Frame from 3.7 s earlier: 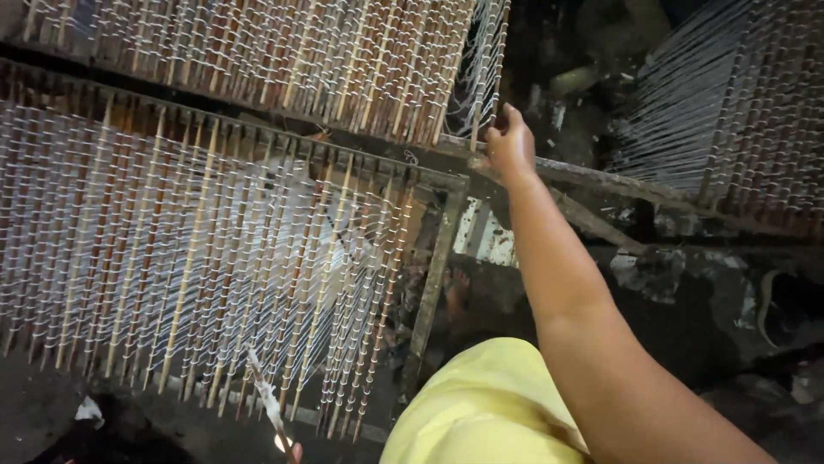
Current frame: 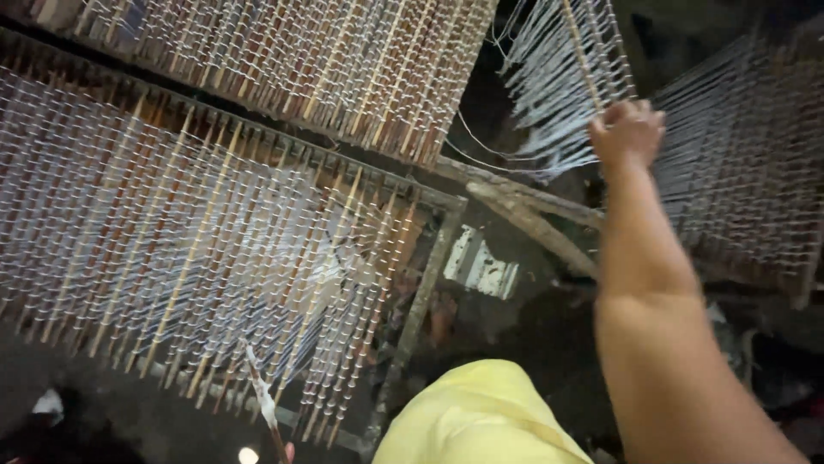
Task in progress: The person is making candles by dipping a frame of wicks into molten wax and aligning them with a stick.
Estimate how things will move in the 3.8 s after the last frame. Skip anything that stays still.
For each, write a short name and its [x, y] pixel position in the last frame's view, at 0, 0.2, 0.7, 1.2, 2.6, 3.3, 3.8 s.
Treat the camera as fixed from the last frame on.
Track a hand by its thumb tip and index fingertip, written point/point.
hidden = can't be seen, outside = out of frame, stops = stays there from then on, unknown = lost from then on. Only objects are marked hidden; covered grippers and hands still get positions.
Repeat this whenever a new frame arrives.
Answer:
bunch of three wooden rods with hanging white wicks: [582, 52] [693, 28] [564, 113] [361, 247] outside outside outside
wax-coated wooden stick: hidden [292, 386] [204, 444] outside outside outside outside
right hand: [596, 119]/[609, 123] [728, 95]/[739, 93] unknown

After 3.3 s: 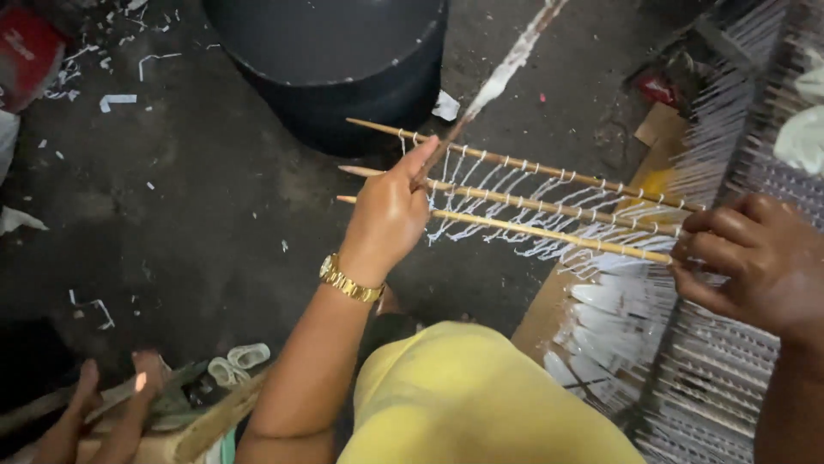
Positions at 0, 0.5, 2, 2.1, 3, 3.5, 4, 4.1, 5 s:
bunch of three wooden rods with hanging white wicks: [534, 204] [431, 112] outside outside outside outside outside outside outside
wax-coated wooden stick: [487, 95] [491, 24] outside outside outside outside outside outside outside
left hand: [410, 193]/[428, 139] [365, 87]/[407, 41] outside outside outside outside outside outside outside
right hand: [666, 267]/[679, 260] [526, 160]/[538, 150] outside outside outside outside outside outside outside

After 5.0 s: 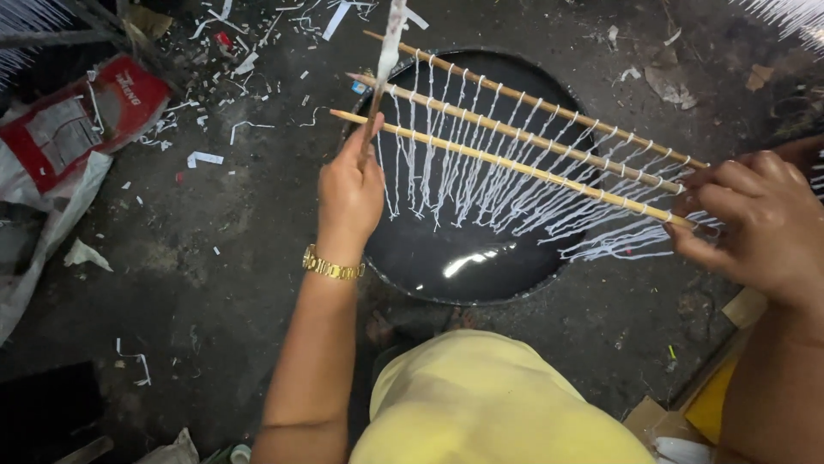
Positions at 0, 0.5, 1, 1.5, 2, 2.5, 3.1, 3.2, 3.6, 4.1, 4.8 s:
bunch of three wooden rods with hanging white wicks: [541, 142] [536, 137] [551, 66] [445, 209] [434, 226] [432, 235] [440, 185] [451, 167] [466, 160] [456, 177] [451, 182]
wax-coated wooden stick: [384, 75] [512, 105] [309, 192] [321, 343] [317, 341] [317, 360] [322, 351] [326, 349] [323, 343] [398, 226] [395, 210]
left hand: [366, 153]/[376, 115] [439, 177]/[455, 130] [319, 252]/[324, 218] [316, 383]/[325, 376] [316, 376]/[328, 370] [324, 396]/[331, 391] [330, 389]/[336, 382] [332, 388]/[339, 381] [331, 376]/[334, 400] [364, 284]/[365, 258] [367, 269]/[364, 242]
right hand: [673, 229]/[681, 212] [669, 221]/[677, 204] [628, 115]/[633, 93] [498, 271]/[503, 263] [491, 282]/[496, 275] [488, 291]/[493, 283] [517, 255]/[521, 242] [533, 234]/[538, 227] [546, 217]/[551, 209] [523, 231]/[538, 224] [514, 237]/[528, 230]

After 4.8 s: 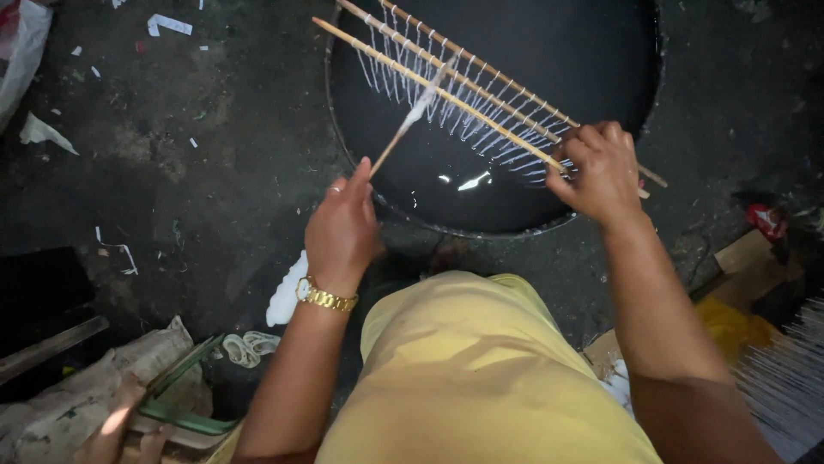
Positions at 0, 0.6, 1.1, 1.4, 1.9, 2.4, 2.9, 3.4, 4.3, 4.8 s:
bunch of three wooden rods with hanging white wicks: [479, 90] [458, 97] [458, 96] [459, 95] [465, 95] [464, 92] [463, 95] [515, 37] [525, 60] [570, 7]
wax-coated wooden stick: [408, 122] [299, 183] [301, 261] [307, 274] [314, 274] [312, 279] [304, 243] [415, 194] [502, 171] [490, 177]
left hand: [368, 194]/[366, 160] [290, 243]/[292, 226] [295, 302]/[301, 306] [299, 316]/[304, 319] [302, 316]/[308, 317] [302, 321]/[308, 319] [294, 294]/[297, 281] [362, 247]/[376, 225] [445, 219]/[457, 192] [433, 212]/[448, 196]
right hand: [544, 170]/[563, 163] [532, 175]/[547, 171] [529, 175]/[544, 172] [528, 169]/[539, 171] [523, 170]/[536, 165] [520, 165]/[532, 161] [516, 169]/[529, 164] [630, 153]/[635, 130] [627, 175]/[637, 161] [713, 172]/[729, 148]

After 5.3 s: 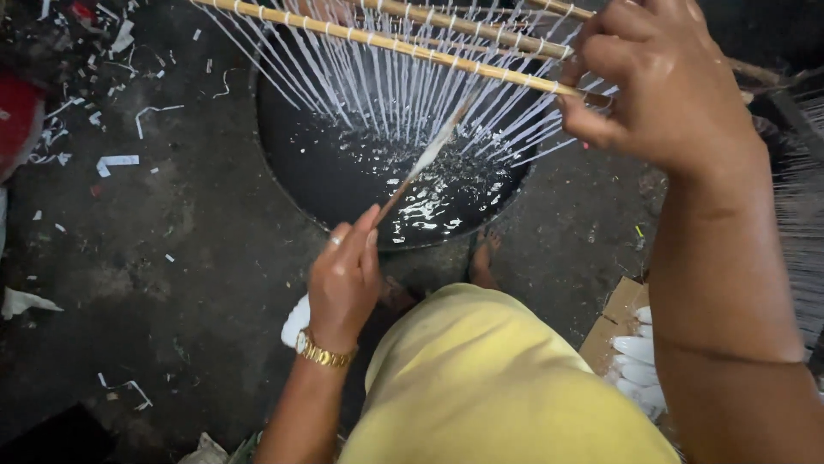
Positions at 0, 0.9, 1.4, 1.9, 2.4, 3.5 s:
bunch of three wooden rods with hanging white wicks: [431, 28] [415, 3] [414, 1] outside [423, 19] outside
wax-coated wooden stick: [420, 166] [443, 208] [464, 178] [420, 215] [263, 183] [249, 183]
left hand: [371, 236]/[375, 208] [385, 261]/[399, 241] [418, 225]/[425, 204] [377, 255]/[388, 255] [255, 267]/[248, 241] [248, 266]/[240, 242]
right hand: [574, 95]/[575, 74] [567, 72]/[567, 58] [556, 66]/[558, 56] [562, 61]/[560, 49] [556, 91]/[566, 70] [614, 74]/[617, 54]

